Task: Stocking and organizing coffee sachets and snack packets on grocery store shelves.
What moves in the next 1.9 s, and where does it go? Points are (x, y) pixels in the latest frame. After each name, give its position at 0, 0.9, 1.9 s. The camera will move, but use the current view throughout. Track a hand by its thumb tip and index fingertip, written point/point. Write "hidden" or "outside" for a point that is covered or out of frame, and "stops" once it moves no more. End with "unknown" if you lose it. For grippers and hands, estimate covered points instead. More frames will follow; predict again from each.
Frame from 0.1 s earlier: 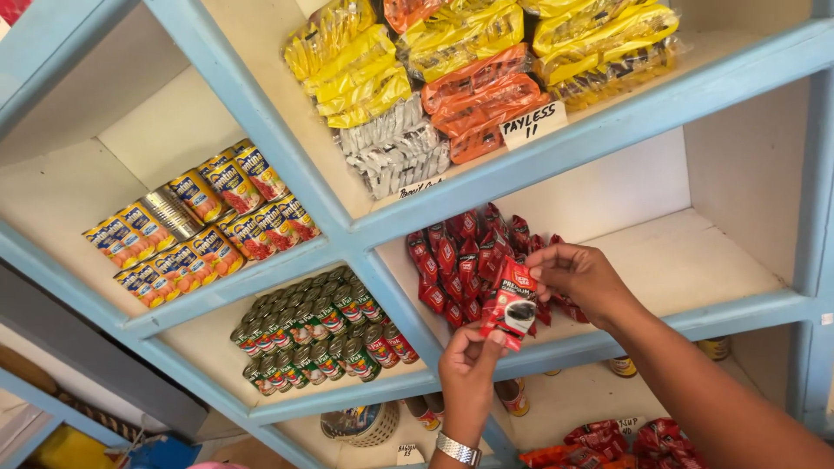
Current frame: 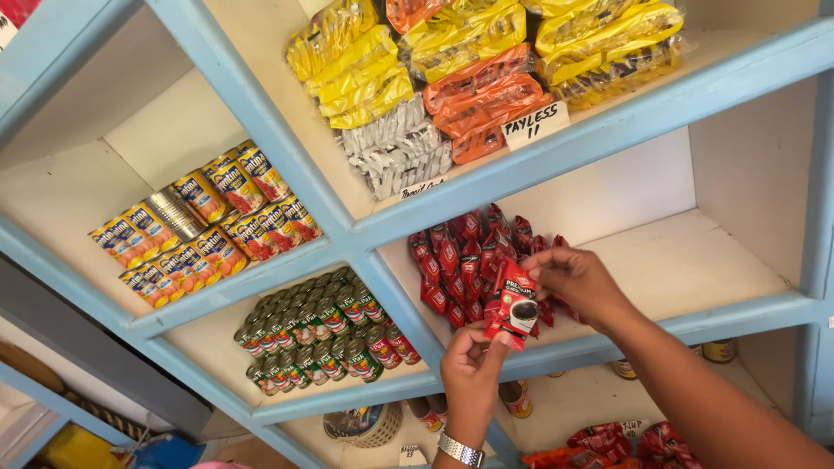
red coffee sachet: (513, 305) (458, 253) (455, 247)
left hand: (500, 335)/(494, 339) (465, 274)/(452, 278) (458, 262)/(451, 264)
right hand: (535, 274)/(525, 268) (484, 296)/(477, 252) (479, 308)/(470, 263)

